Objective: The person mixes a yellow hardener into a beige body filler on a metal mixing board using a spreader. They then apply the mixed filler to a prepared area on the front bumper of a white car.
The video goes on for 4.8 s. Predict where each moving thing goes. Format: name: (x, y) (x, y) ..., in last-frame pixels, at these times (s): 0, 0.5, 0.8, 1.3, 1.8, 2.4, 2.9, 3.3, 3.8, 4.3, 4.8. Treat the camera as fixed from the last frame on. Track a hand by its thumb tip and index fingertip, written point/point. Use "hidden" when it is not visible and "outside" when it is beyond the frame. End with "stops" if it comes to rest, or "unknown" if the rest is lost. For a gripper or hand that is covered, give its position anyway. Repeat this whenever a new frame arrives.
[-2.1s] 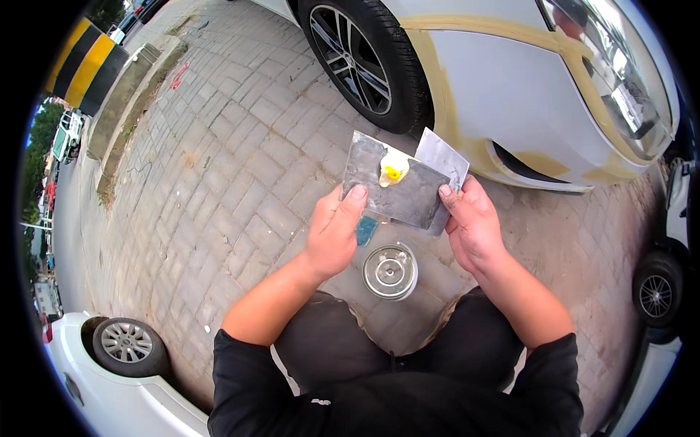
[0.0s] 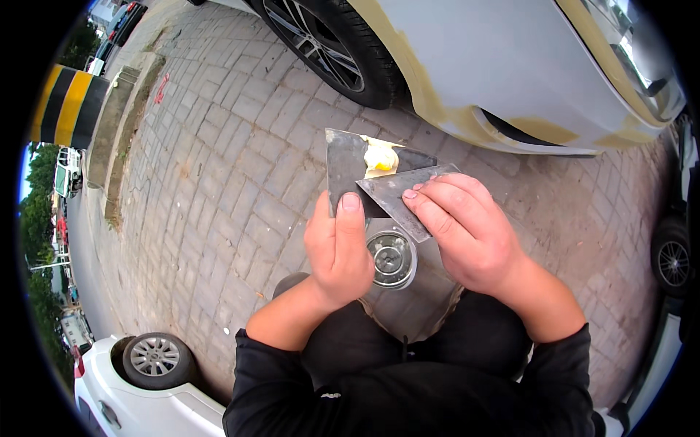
metal mixing board: (370, 169) (374, 175) (373, 184) (378, 194) (366, 187) (378, 248) (375, 221) (378, 216) (421, 196) (433, 238) (440, 227)
metal filler spreader: (407, 197) (411, 200) (424, 198) (425, 196) (415, 206) (430, 304) (497, 168) (446, 195) (524, 150) (524, 169) (531, 208)
left hand: (346, 204)/(361, 180) (356, 213)/(370, 188) (357, 223)/(366, 185) (369, 230)/(388, 181) (357, 231)/(368, 187) (317, 236)/(374, 212) (278, 215)/(325, 172) (374, 252)/(374, 201) (391, 215)/(405, 196) (381, 213)/(420, 188) (388, 208)/(423, 187)
right hand: (435, 232)/(424, 192) (443, 231)/(432, 191) (446, 231)/(438, 192) (446, 235)/(441, 192) (444, 241)/(435, 207) (440, 314)/(425, 326) (503, 196)/(512, 163) (466, 190)/(449, 166) (548, 160)/(537, 122) (507, 204)/(555, 151) (458, 243)/(482, 173)

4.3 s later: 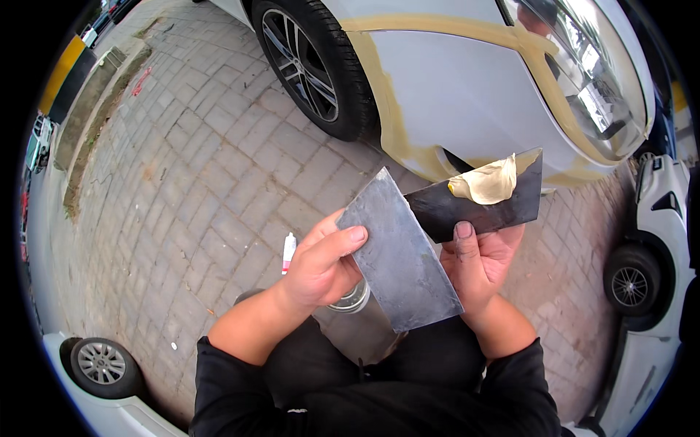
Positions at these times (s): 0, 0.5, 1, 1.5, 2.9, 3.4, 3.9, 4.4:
metal mixing board: (398, 253) (404, 245) (400, 246) (395, 243) (395, 243) (391, 241) (390, 235) (347, 193)
metal filler spreader: (479, 199) (484, 231) (468, 246) (461, 234) (458, 224) (460, 208) (426, 207) (398, 220)
left hand: (355, 229)/(389, 210) (361, 226)/(391, 210) (359, 222)/(388, 206) (354, 226)/(382, 210) (352, 217)/(383, 203) (343, 218)/(376, 203) (330, 211)/(367, 194) (323, 222)/(334, 201)
right hand: (463, 227)/(507, 184) (418, 261)/(443, 201) (387, 288)/(391, 234) (398, 271)/(409, 221) (401, 258)/(408, 210) (406, 247)/(416, 202) (398, 245)/(398, 201) (413, 236)/(413, 213)

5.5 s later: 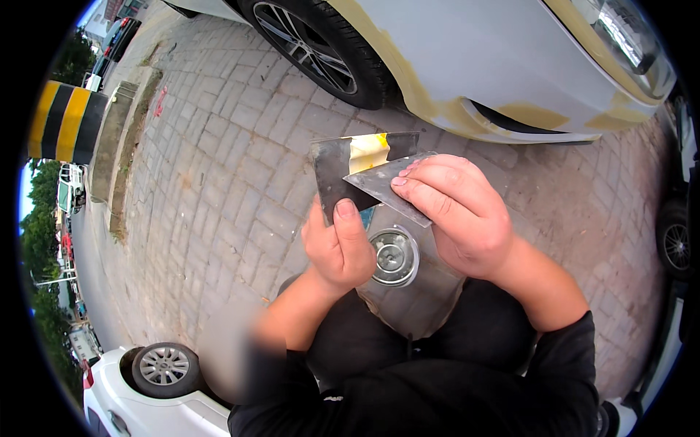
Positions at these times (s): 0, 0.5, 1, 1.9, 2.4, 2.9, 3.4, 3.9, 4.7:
metal mixing board: (358, 169) (349, 174) (354, 181) (348, 187) (377, 253) (468, 280) (469, 272) (363, 152) (418, 205)
metal filler spreader: (392, 186) (395, 184) (398, 175) (407, 230) (431, 264) (496, 180) (484, 173) (479, 154) (450, 170)
left hand: (347, 207)/(357, 174) (348, 210)/(359, 173) (348, 210)/(363, 176) (306, 206)/(338, 178) (307, 215)/(370, 191) (439, 237)/(469, 236) (437, 235)/(465, 231) (308, 171)/(331, 144) (421, 230)/(422, 197)
right hand: (426, 211)/(411, 176) (422, 222)/(406, 184) (424, 214)/(410, 178) (424, 250)/(407, 247) (436, 274)/(425, 283) (496, 179)/(474, 176) (481, 180)/(464, 173) (494, 146)/(476, 124) (464, 160)/(451, 132)

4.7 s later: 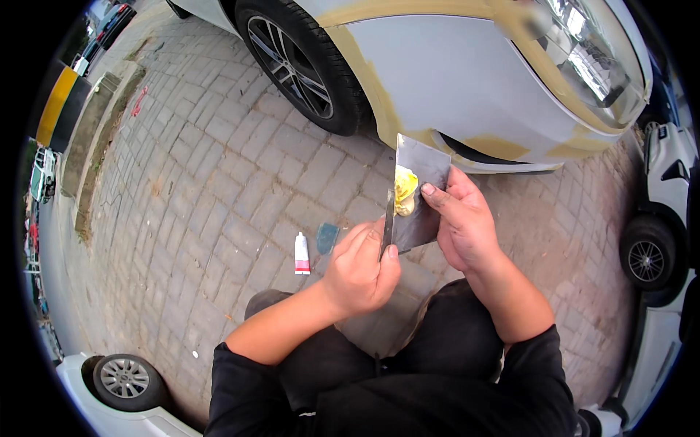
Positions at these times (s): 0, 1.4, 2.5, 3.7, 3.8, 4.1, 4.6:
metal mixing board: (388, 224) (352, 196) (332, 184) (333, 195) stops
metal filler spreader: (419, 193) (463, 169) (369, 210) (378, 202) (384, 198) (377, 198) (372, 200)
left hand: (390, 247)/(392, 217) (301, 211)/(326, 188) (314, 219)/(324, 204) (322, 228)/(329, 204) (322, 229)/(329, 204) (322, 232)/(331, 215) (321, 226)/(330, 205)
right hand: (432, 185)/(422, 160) (440, 200)/(449, 167) (396, 236)/(386, 201) (402, 228)/(391, 199) (406, 223)/(395, 194) (403, 223)/(392, 193) (397, 232)/(385, 198)

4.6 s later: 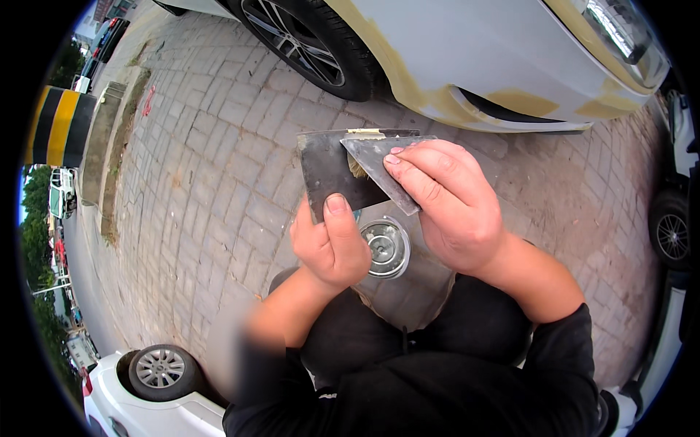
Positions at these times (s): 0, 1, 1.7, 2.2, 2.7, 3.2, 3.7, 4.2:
metal mixing board: (346, 170) (360, 215) (313, 175) (376, 214) (406, 194) (413, 181) (409, 227) (353, 151)
metal filler spreader: (385, 167) (412, 275) (442, 164) (436, 161) (440, 162) (507, 125) (481, 243) (475, 161)
left hand: (332, 200)/(341, 176) (300, 203)/(357, 180) (270, 220)/(277, 160) (375, 238)/(358, 187) (415, 223)/(406, 189) (357, 171)/(385, 154) (356, 210)/(390, 177) (319, 182)/(339, 184)
right hand: (417, 202)/(399, 164) (419, 296)/(400, 307) (471, 166)/(453, 134) (458, 151)/(440, 133) (454, 153)/(439, 138) (495, 162)/(530, 106) (417, 260)/(402, 198) (462, 158)/(462, 135)

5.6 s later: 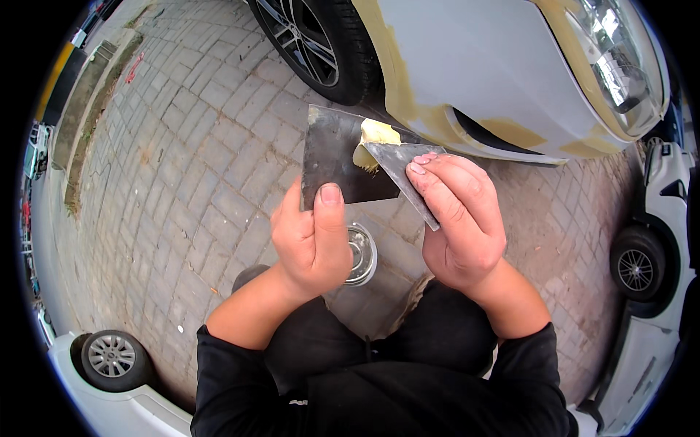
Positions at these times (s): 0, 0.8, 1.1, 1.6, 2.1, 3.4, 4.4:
metal mixing board: (348, 156) (352, 163) (355, 157) (349, 151) (371, 224) (390, 181) (399, 236)
metal filler spreader: (405, 175) (392, 170) (385, 181) (387, 192) (412, 284) (436, 176) (472, 280)
left hand: (331, 192)/(345, 189) (335, 192)/(347, 192) (334, 195)/(344, 191) (319, 181)/(339, 170) (316, 190)/(375, 174) (390, 212)/(393, 191) (353, 220)/(396, 188)
right hand: (429, 197)/(420, 167) (420, 200)/(404, 169) (421, 197)/(405, 168) (404, 223)/(395, 190) (404, 301)/(397, 319) (463, 169)/(448, 149) (405, 270)/(389, 229)

